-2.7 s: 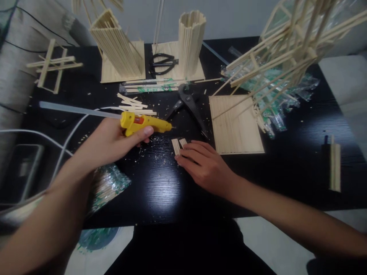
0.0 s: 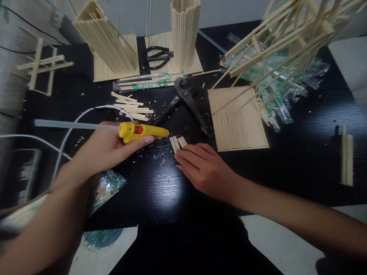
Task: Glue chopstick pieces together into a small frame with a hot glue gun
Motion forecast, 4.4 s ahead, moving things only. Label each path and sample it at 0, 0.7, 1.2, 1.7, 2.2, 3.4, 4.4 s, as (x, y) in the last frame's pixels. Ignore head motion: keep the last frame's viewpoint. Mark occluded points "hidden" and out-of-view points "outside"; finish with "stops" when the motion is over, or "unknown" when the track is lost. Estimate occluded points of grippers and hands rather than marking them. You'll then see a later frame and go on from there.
yellow hot glue gun: hidden (160, 128) (164, 131) (165, 131) (167, 131) stops

